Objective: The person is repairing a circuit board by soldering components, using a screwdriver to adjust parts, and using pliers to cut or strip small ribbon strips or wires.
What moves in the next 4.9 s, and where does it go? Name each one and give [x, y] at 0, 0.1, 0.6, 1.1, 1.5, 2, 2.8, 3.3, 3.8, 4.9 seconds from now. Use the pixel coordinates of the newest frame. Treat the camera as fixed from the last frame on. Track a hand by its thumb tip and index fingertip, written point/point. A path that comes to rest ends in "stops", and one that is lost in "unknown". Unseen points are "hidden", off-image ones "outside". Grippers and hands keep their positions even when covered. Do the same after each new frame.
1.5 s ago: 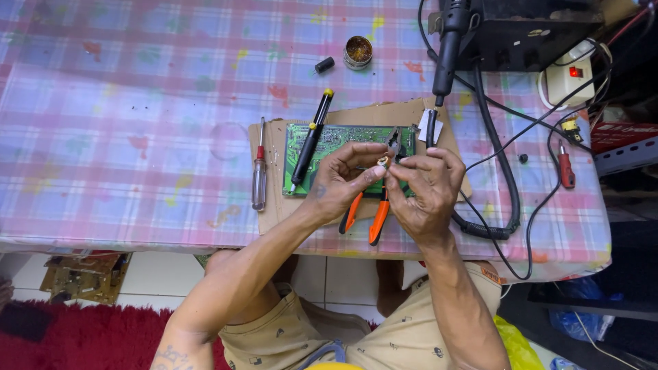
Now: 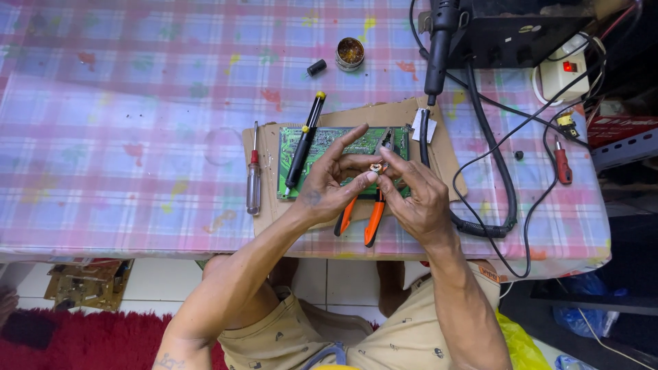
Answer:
small ring coil wound with copper wire: [376, 168] [375, 167] [380, 175] [371, 164] [376, 164] [376, 165] [375, 168] [373, 165] [378, 167] [344, 136]
left hand: [376, 176]/[365, 124] [374, 175]/[361, 119] [378, 182]/[375, 131] [371, 171]/[366, 126] [378, 176]/[370, 127] [373, 172]/[360, 117] [375, 174]/[381, 157] [372, 173]/[378, 155] [376, 178]/[381, 157] [343, 143]/[349, 127]
right hand: [379, 175]/[381, 149] [376, 178]/[376, 163] [437, 181]/[443, 198] [378, 173]/[377, 166] [377, 173]/[371, 172] [383, 175]/[377, 157] [396, 171]/[396, 167] [389, 176]/[399, 156] [375, 175]/[373, 173] [433, 191]/[432, 208]

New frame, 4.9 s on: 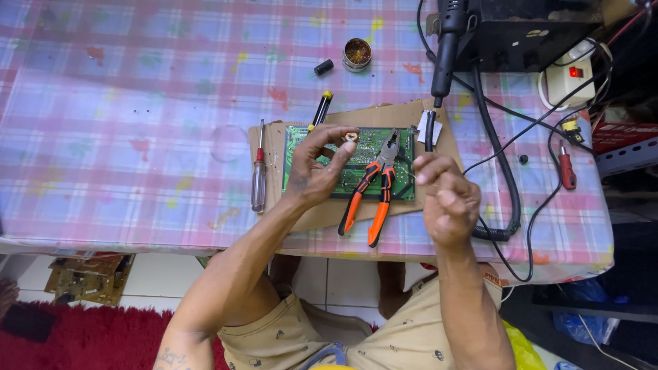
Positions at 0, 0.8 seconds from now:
small ring coil wound with copper wire: [352, 137] [377, 162]
left hand: [351, 143]/[357, 128] [375, 172]/[382, 158]
right hand: [440, 193]/[437, 210] [376, 180]/[384, 173]

